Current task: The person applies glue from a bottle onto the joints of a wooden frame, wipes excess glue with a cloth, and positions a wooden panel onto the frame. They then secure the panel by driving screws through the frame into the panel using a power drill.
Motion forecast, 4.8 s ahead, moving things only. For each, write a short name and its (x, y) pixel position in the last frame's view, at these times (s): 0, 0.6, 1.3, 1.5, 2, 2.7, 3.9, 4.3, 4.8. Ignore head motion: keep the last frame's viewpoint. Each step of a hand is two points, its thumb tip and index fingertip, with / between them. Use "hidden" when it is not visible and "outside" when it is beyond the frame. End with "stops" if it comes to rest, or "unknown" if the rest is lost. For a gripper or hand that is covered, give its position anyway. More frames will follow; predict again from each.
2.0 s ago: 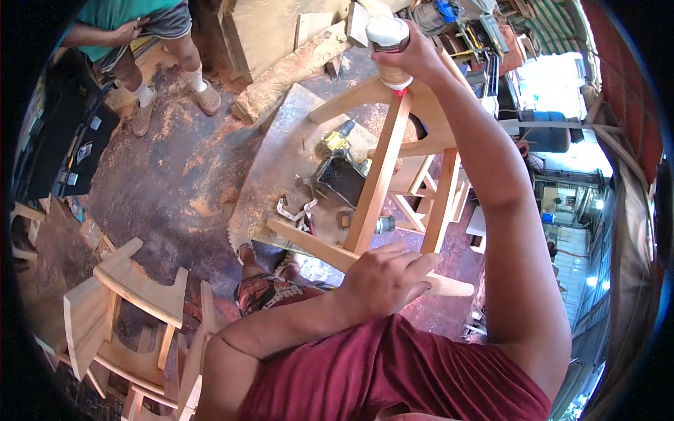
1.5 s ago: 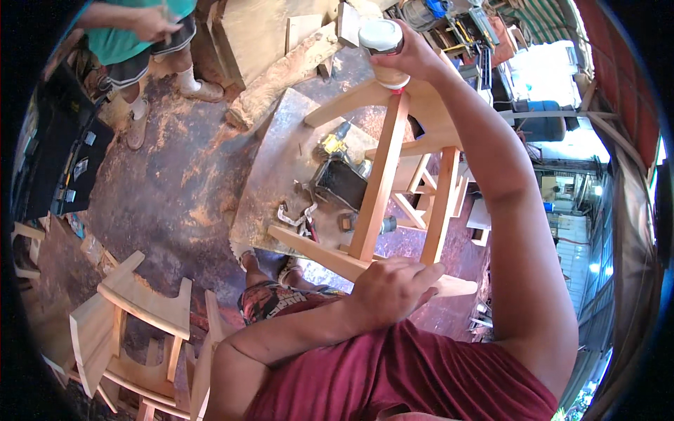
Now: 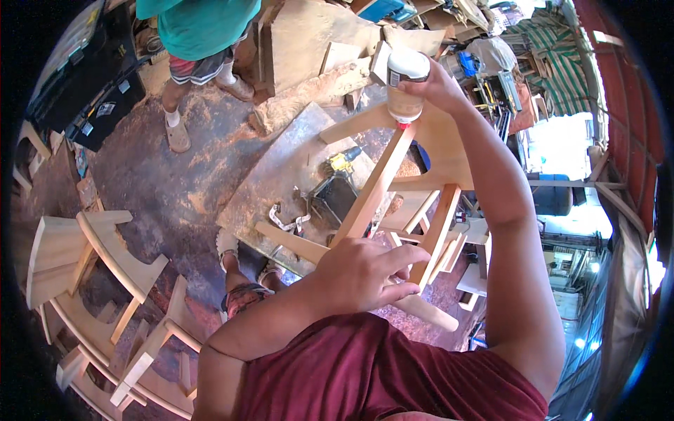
glue bottle with red cap: (406, 87) (407, 92) (393, 117) (407, 91) (409, 87) (399, 88) (396, 104) (406, 86) (401, 80)
left hand: (411, 285)/(423, 253) (411, 290)/(422, 258) (411, 297)/(420, 270) (412, 298)/(422, 271) (413, 298)/(422, 273) (413, 297)/(422, 269) (412, 296)/(423, 267) (411, 295)/(422, 267) (413, 294)/(426, 262)
right hand: (402, 83)/(401, 57) (401, 87)/(403, 63) (390, 117)/(391, 81) (398, 94)/(404, 64) (400, 90)/(408, 61) (390, 90)/(400, 62) (386, 109)/(393, 77) (396, 92)/(406, 61) (393, 86)/(399, 52)

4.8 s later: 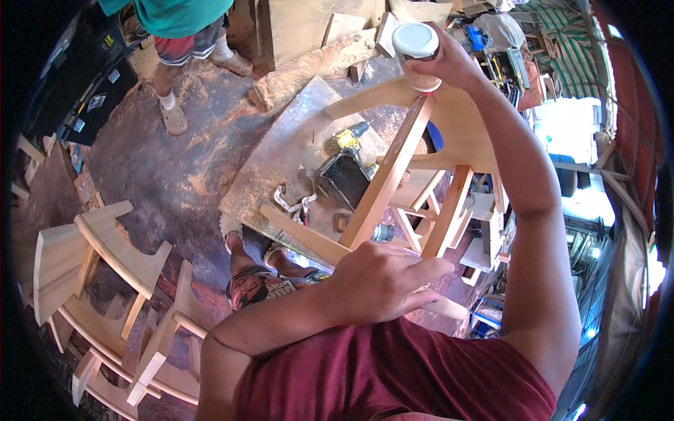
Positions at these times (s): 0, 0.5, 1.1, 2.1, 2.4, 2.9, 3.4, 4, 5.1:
glue bottle with red cap: (418, 57) (410, 62) (412, 66) (397, 106) (395, 103) (381, 111) (380, 116) (408, 67) (416, 70)
right hand: (410, 63)/(416, 26) (403, 64)/(406, 33) (405, 65)/(407, 34) (388, 106)/(388, 66) (384, 107)/(388, 69) (370, 115)/(373, 79) (371, 117)/(375, 80) (396, 71)/(403, 39) (403, 72)/(408, 39)

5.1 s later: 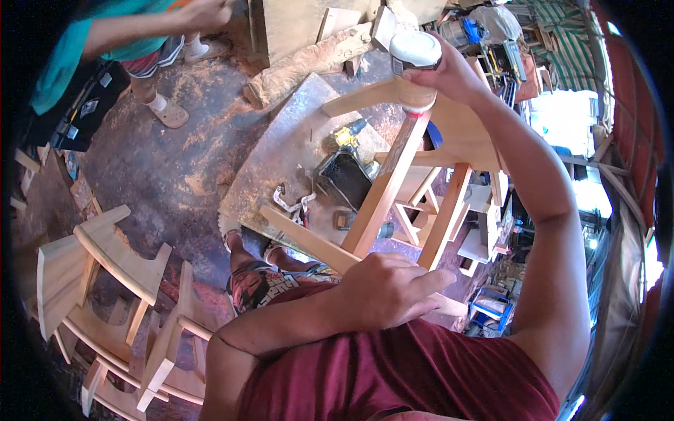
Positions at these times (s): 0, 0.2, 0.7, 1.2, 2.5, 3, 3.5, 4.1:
glue bottle with red cap: (416, 72) (407, 87) (388, 113) (396, 116) (358, 182) (380, 142) (379, 122) (356, 139)
right hand: (404, 74)/(408, 39) (398, 88)/(402, 48) (384, 121)/(380, 73) (387, 127)/(382, 78) (358, 211)/(355, 140) (369, 161)/(371, 109) (369, 141)/(367, 87) (348, 152)/(342, 101)

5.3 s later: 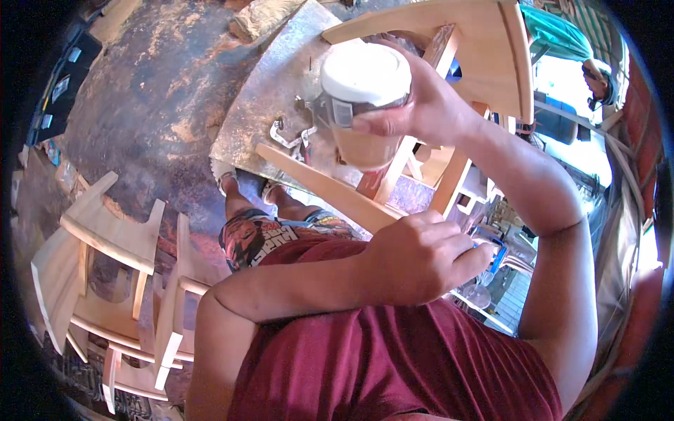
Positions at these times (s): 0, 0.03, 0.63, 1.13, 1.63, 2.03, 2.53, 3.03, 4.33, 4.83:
glue bottle with red cap: (366, 103) (365, 109) (389, 98) (378, 95) (388, 76) (388, 68) (420, 36) (371, 78) (402, 42) (431, 8)
right hand: (356, 139)/(348, 55) (356, 140)/(347, 60) (376, 124)/(362, 60) (357, 124)/(344, 66) (384, 85)/(377, 27) (385, 75)/(378, 11) (402, 54)/outside (368, 79)/(359, 25) (391, 53)/outside (414, 13)/outside

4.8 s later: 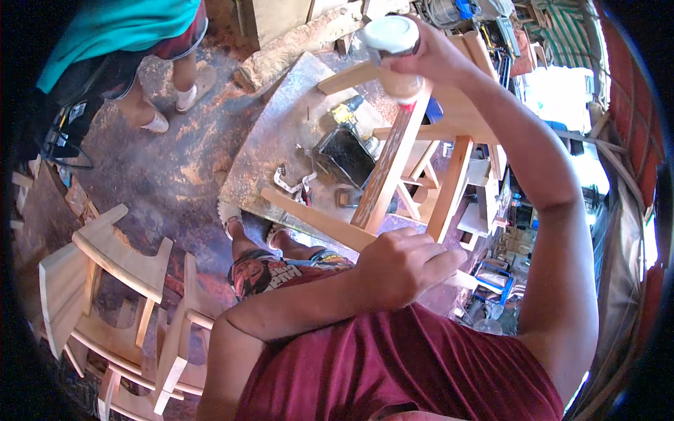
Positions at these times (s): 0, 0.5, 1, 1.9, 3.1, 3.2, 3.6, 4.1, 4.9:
glue bottle with red cap: (396, 60) (400, 50) (354, 95) (265, 135) (281, 152) stops
left hand: (452, 271)/(456, 256) (452, 272)/(453, 257) (254, 216)/(256, 152) (261, 153)/(255, 126) (303, 264)/(295, 265) (312, 260)/(304, 261) (346, 239)/(336, 243) (400, 222)/(387, 227) (420, 185)/(418, 169)
right hand: (388, 64)/(386, 23) (390, 47)/(391, 13) (314, 119)/(270, 64) (480, 237)/(505, 209) (359, 240)/(355, 237) (360, 239)/(356, 236) (396, 214)/(392, 212) (450, 200)/(436, 201) (514, 156)/(514, 152)

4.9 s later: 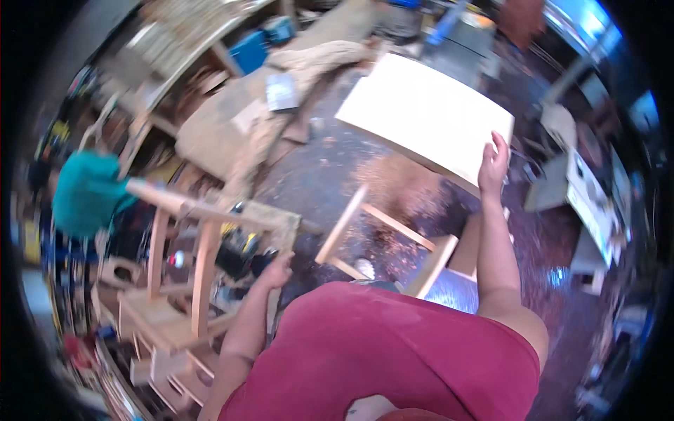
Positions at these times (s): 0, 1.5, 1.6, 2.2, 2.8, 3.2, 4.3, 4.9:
curved wooden panel: (427, 118) (369, 157) (330, 145) (131, 282) (108, 247) (83, 227) (76, 224) (106, 200)
left hand: (288, 268)/(293, 250) (235, 167)/(243, 160) (158, 233)/(173, 166) (81, 355)/(76, 329) (104, 363)/(87, 330) (73, 311)/(68, 289) (74, 242)/(68, 238) (104, 220)/(100, 216)
right hand: (487, 143)/(493, 132) (485, 211)/(481, 208) (448, 206)/(443, 202) (232, 269)/(235, 295) (216, 268)/(212, 263) (167, 222)/(168, 224) (199, 226)/(201, 217) (103, 186)/(111, 158)

